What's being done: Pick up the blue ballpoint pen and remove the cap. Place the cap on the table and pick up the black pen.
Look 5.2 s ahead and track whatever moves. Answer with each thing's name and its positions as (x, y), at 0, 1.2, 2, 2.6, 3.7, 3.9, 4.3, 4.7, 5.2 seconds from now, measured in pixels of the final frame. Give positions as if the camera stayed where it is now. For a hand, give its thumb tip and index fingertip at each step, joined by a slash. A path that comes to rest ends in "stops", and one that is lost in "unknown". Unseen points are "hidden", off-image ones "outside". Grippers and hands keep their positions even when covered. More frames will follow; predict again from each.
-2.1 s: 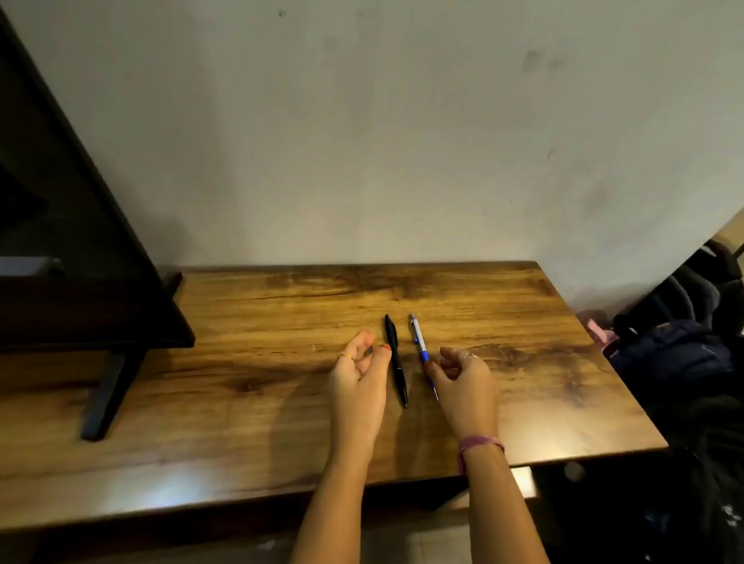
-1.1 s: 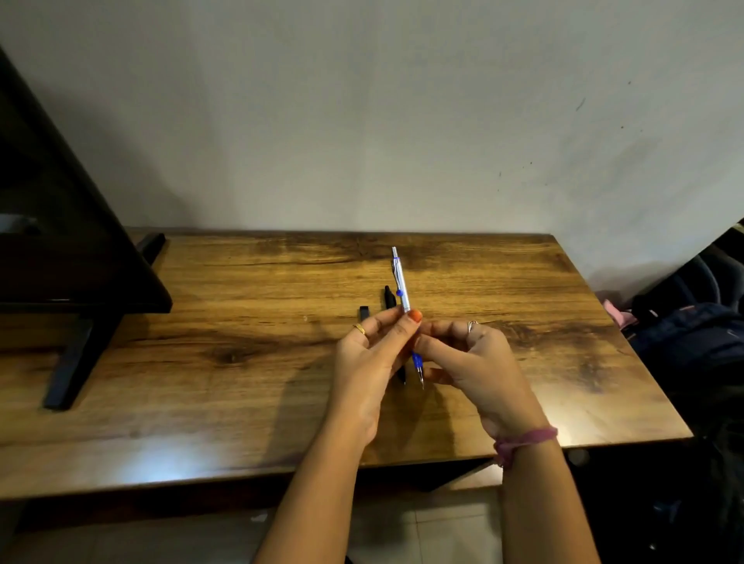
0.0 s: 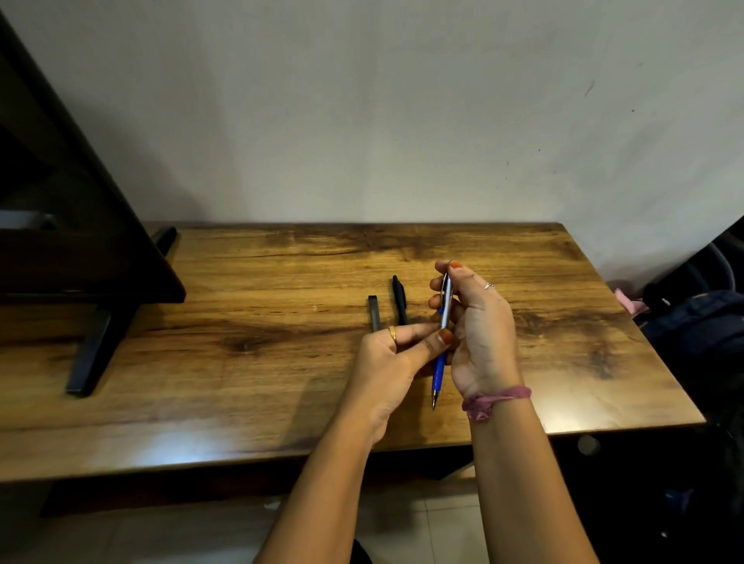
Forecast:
blue and silver mechanical pencil: (443, 333) (428, 332) (443, 348) (452, 358) (420, 334) (419, 331) (414, 321) (427, 308) (440, 329)
small silver pencil cap: (448, 276) (460, 316) stops
tiny pencil eraser plug: hidden (426, 264) (449, 285) hidden (466, 329) stops
left hand: (447, 333)/(457, 322) (433, 330)/(435, 321) (448, 344)/(455, 332) (459, 355)/(460, 346) (425, 331)/(427, 322) (424, 330)/(426, 321) (421, 318)/(422, 314) (414, 303)/(409, 298) (344, 300)/(345, 290)
right hand: (449, 267)/(435, 264) (464, 316)/(468, 311) (449, 283)/(441, 288) (506, 266)/(499, 260) (468, 330)/(471, 320) (470, 331)/(472, 320) (449, 332)/(454, 329) (424, 346)/(432, 344) (436, 348)/(445, 347)

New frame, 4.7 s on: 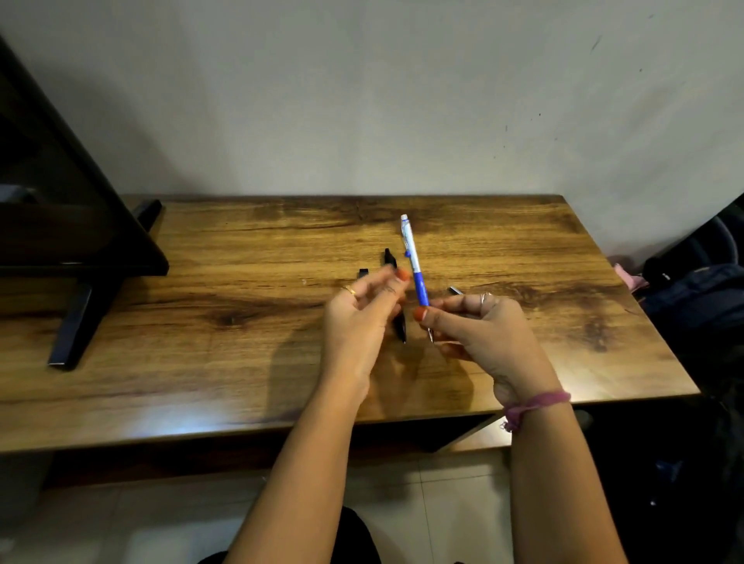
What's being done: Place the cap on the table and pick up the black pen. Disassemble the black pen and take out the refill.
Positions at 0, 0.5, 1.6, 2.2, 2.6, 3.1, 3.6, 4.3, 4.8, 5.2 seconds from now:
blue and silver mechanical pencil: (418, 278) (433, 302) stops
grey pencil lead case: (364, 276) (364, 276) (345, 293) (345, 297) (341, 289) (336, 281) (326, 282) (340, 286) stops
small black lead case cap: (363, 271) (363, 271) (348, 274) (370, 267) (395, 247) (376, 294) (360, 335) stops
left hand: (405, 274)/(401, 269) (332, 271)/(333, 260) (319, 275)/(320, 267) (369, 283)/(387, 280) (373, 274)/(396, 293) (362, 284)/(347, 249) (335, 279)/(340, 259) (337, 276)/(349, 261) (345, 284)/(354, 261) (351, 291)/(354, 265)
right hand: (415, 317)/(423, 315) (429, 321)/(438, 320) (368, 296)/(370, 294) (381, 265)/(373, 259) (398, 251)/(390, 250) (369, 321)/(365, 322) (368, 295)/(357, 280) (373, 294)/(368, 278) (383, 275)/(385, 260) (388, 260)/(382, 242)

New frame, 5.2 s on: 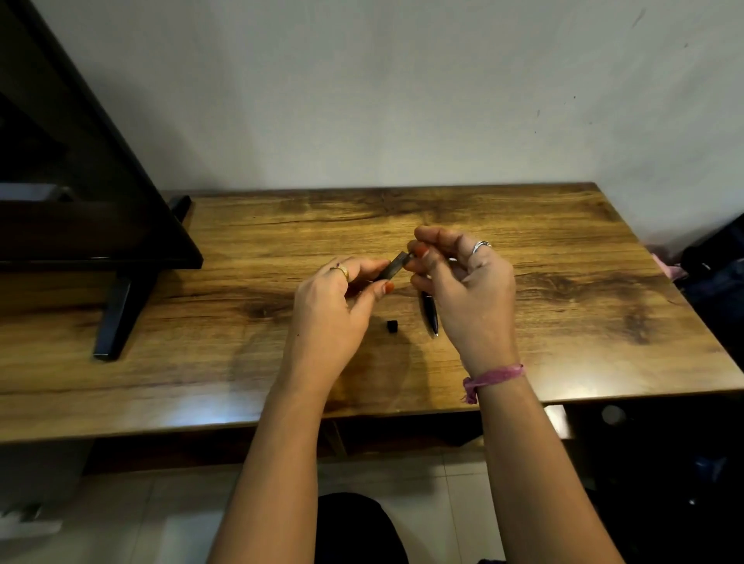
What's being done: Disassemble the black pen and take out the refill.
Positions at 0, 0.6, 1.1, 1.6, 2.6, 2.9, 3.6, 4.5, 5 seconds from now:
grey pencil lead case: (389, 270) (400, 278) (399, 281) (393, 283) hidden hidden hidden (371, 299) (374, 307)
thin pencil lead: hidden (423, 256) (422, 257) hidden hidden hidden (445, 235) (474, 249) (490, 250)
left hand: (383, 281)/(386, 255) (395, 291)/(397, 263) (397, 294)/(398, 267) (400, 292)/(412, 260) (402, 262)/(412, 264) (399, 261)/(410, 264) (391, 256)/(395, 255) (376, 278)/(362, 267) (381, 273)/(361, 262)
right hand: (422, 250)/(417, 231) (433, 238)/(439, 229) (435, 248)/(437, 225) (427, 248)/(429, 226) (419, 260)/(414, 257) (418, 256)/(417, 255) (475, 224)/(473, 226) (500, 238)/(500, 242) (519, 237)/(517, 241)

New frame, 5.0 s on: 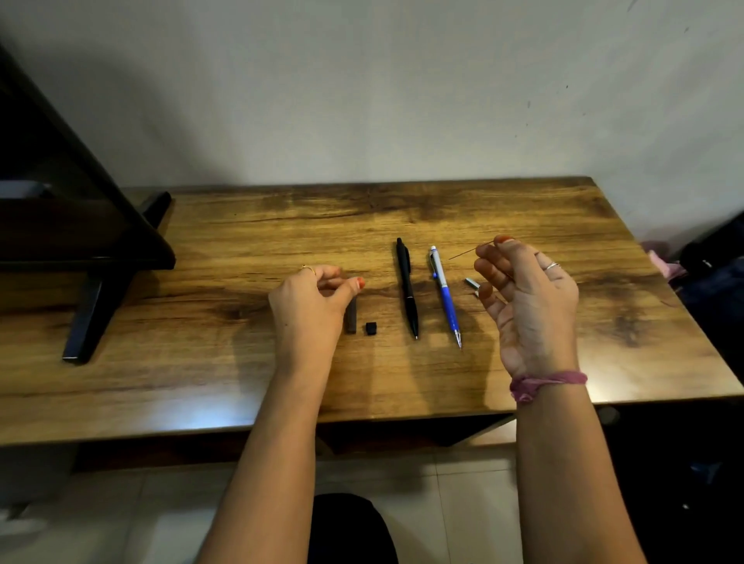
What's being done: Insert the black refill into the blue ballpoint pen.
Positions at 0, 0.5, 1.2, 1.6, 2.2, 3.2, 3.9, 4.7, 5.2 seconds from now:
blue and silver mechanical pencil: (446, 294) (449, 293) (484, 267) (488, 260) (472, 260) (462, 249) (451, 286) (444, 293) (444, 293)
thin pencil lead: (471, 250) (524, 253) (545, 205) (593, 185) (573, 190) hidden hidden hidden hidden
left hand: (360, 273)/(341, 261) (468, 291)/(442, 292) (485, 286)/(481, 270) (482, 281)/(487, 261) (467, 275)/(469, 253) (470, 264)/(455, 252) (296, 227)/(298, 232) (295, 231)/(298, 238) (368, 281)/(333, 267)
right hand: (501, 237)/(499, 241) (563, 240)/(565, 243) (588, 194)/(584, 197) (645, 164)/(638, 165) (620, 173)/(621, 176) (458, 295)/(460, 275) (450, 307)/(449, 303) (370, 308)/(372, 298) (380, 311)/(383, 304)

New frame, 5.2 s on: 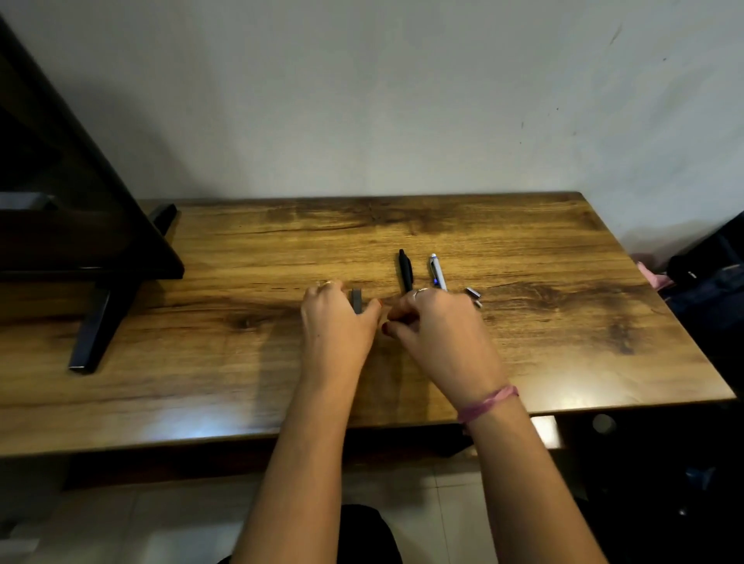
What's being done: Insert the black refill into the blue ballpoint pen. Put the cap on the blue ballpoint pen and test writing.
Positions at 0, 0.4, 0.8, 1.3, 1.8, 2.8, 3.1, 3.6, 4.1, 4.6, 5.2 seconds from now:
blue and silver mechanical pencil: (443, 286) (443, 286) (443, 286) (443, 286) (443, 286) (443, 286) (443, 286) (455, 299) (468, 285) (503, 282) (492, 284)
tiny pencil eraser plug: (478, 303) (478, 303) (478, 303) (478, 303) (478, 303) (478, 303) hidden hidden hidden hidden (546, 221)
grey pencil lead case: (357, 305) (367, 302) (398, 277) (404, 277) (402, 281) (378, 305) (391, 303) (419, 301) stops
small black lead case cap: (386, 329) (410, 292) (440, 246) (436, 251) (427, 261) (367, 286) stops
left hand: (372, 291)/(337, 277) (374, 298)/(359, 279) (406, 277)/(401, 243) (411, 280)/(409, 243) (407, 284)/(402, 250) (379, 297)/(374, 305) (390, 273)/(376, 262) (459, 291)/(444, 295) (463, 293)/(454, 280) (484, 310)/(490, 283) (472, 311)/(475, 288)
right hand: (385, 319)/(388, 313) (424, 285)/(418, 274) (443, 254)/(448, 239) (440, 258)/(446, 243) (430, 267)/(431, 250) (503, 292)/(501, 277) (473, 300)/(479, 302) (504, 286)/(503, 291) (521, 261)/(520, 255) (559, 223)/(554, 212) (560, 228)/(545, 214)

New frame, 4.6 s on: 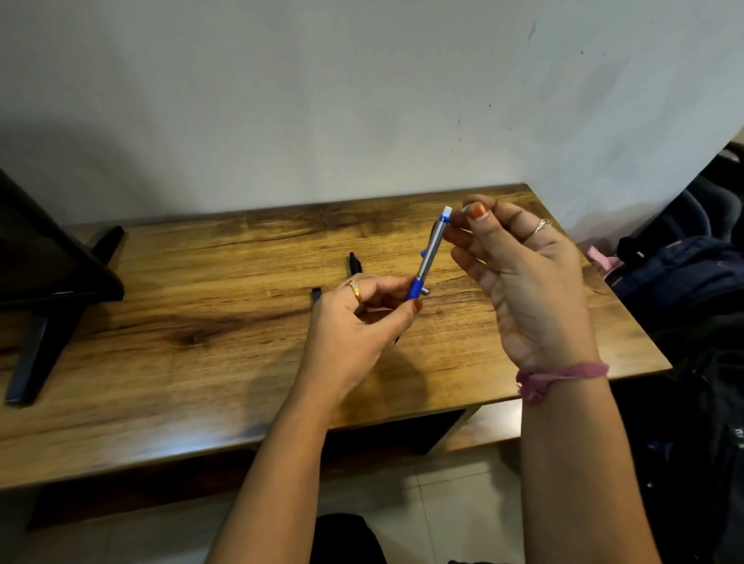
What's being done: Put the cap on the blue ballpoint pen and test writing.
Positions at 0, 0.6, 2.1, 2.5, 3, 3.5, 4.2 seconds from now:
blue and silver mechanical pencil: (421, 276) (412, 278) (392, 284) (389, 284) (402, 292) (406, 302) (409, 302)
small silver pencil cap: (425, 291) (425, 291) (425, 291) (419, 286) (443, 219) (443, 218) (442, 232)
tiny pencil eraser plug: hidden (452, 214) (409, 215) (394, 213) (422, 219) hidden hidden
left hand: (417, 305)/(418, 278) (406, 307)/(407, 284) (400, 308)/(391, 286) (401, 306)/(391, 289) (412, 324)/(406, 298) (412, 334)/(408, 305) (409, 335)/(410, 312)
right hand: (472, 215)/(466, 205) (464, 219)/(453, 207) (444, 260)/(439, 251) (426, 286)/(428, 281) (447, 222)/(441, 220) (444, 224)/(436, 217) (443, 232)/(430, 232)

